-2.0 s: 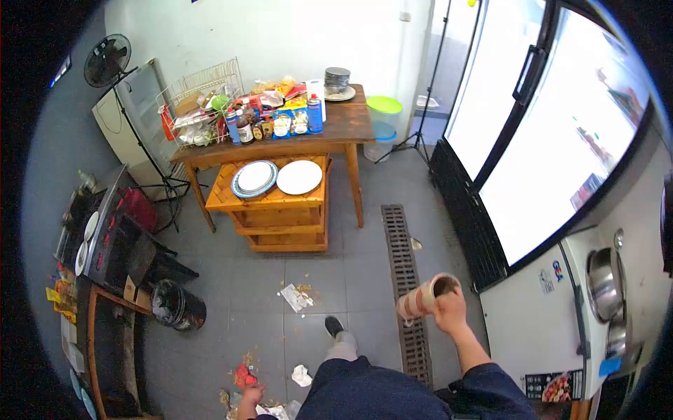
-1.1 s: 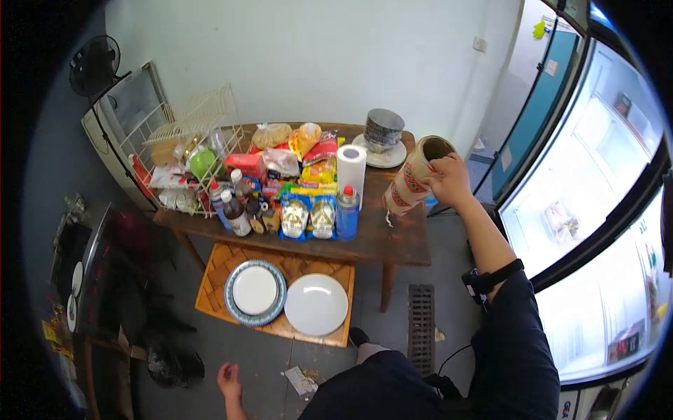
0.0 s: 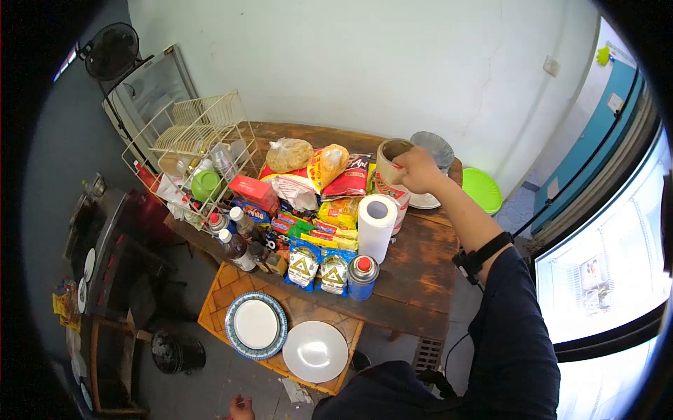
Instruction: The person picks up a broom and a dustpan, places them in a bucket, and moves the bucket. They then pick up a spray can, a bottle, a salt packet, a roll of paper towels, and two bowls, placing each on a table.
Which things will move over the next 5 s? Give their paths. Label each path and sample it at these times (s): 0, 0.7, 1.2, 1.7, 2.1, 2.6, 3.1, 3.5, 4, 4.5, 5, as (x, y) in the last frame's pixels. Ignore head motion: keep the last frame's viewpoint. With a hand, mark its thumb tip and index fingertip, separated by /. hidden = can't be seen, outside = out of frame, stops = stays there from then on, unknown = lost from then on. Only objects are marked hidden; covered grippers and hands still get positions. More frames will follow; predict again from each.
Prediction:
left hand: (249, 398)/(240, 396) outside outside outside outside outside outside outside outside unknown
right hand: (397, 179)/(402, 170) (431, 208)/(442, 194) (307, 411)/(307, 408) (290, 390)/(294, 385) (197, 349)/(199, 346) (121, 371)/(122, 370) (114, 388)/(115, 387) (109, 410)/(109, 409) unknown

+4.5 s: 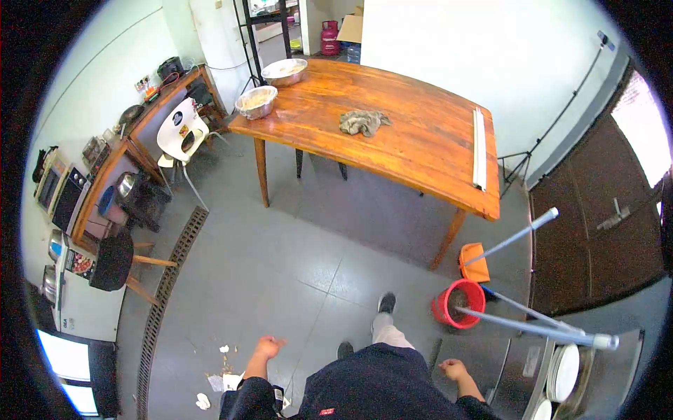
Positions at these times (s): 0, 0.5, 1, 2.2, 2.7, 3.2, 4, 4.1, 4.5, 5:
smaller steel bowl of food: (257, 102) (257, 102) (257, 102) (251, 107) (193, 205) (167, 305) (114, 345) (106, 344) (91, 351) (96, 407)
left hand: (284, 342)/(274, 347) (301, 276)/(290, 279) (278, 212)/(276, 219) (242, 118)/(244, 120) (198, 224)/(198, 225) (182, 324)/(182, 323) (124, 359)/(126, 360) (113, 357)/(118, 359) (138, 409)/(147, 417) outside
right hand: (441, 365)/(442, 366) (450, 214)/(451, 215) (374, 123)/(375, 121) (361, 136)/(360, 130) (360, 135)/(359, 131) (242, 180)/(241, 176) (116, 327)/(119, 329) (109, 327)/(111, 328) (91, 338)/(93, 338) (93, 395)/(95, 395)

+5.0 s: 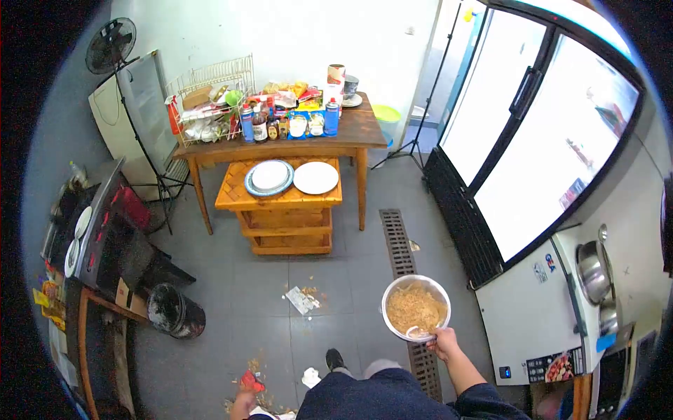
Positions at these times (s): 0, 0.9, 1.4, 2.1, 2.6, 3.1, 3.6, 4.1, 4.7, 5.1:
smaller steel bowl of food: (416, 308) (363, 107) (360, 107) stops
left hand: (257, 389)/(251, 389) (266, 225)/(260, 232) (271, 206)/(263, 212) (304, 317)/(297, 316) (394, 386)/(396, 392) (434, 402)/(438, 398) outside outside unknown
right hand: (433, 331)/(430, 331) (372, 114)/(371, 116) (368, 111)/(368, 113) (378, 125)/(378, 129) (331, 240)/(335, 239) (283, 327)/(286, 326) outside outside unknown

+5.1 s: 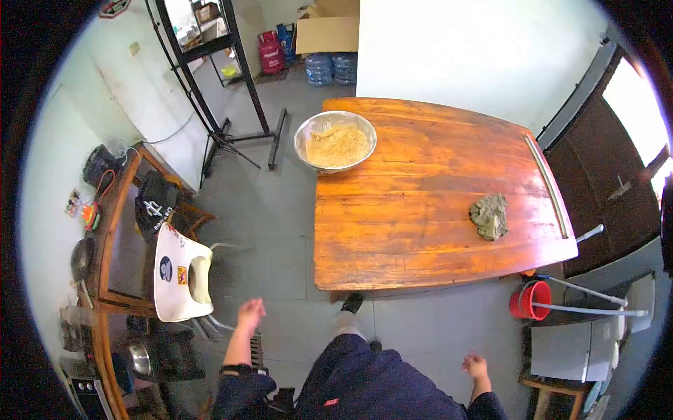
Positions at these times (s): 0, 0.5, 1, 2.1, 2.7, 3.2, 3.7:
larger steel bowl of food: (335, 142) (336, 141) (336, 147) (536, 321) (549, 401) outside outside
left hand: (261, 301)/(261, 303) (301, 146)/(302, 153) (304, 156)/(312, 157) (485, 316)/(499, 305) (550, 373)/(549, 375) outside unknown
right hand: (467, 361)/(466, 360) (451, 386)/(449, 388) (445, 385)/(443, 388) (551, 394)/(563, 369) outside outside outside

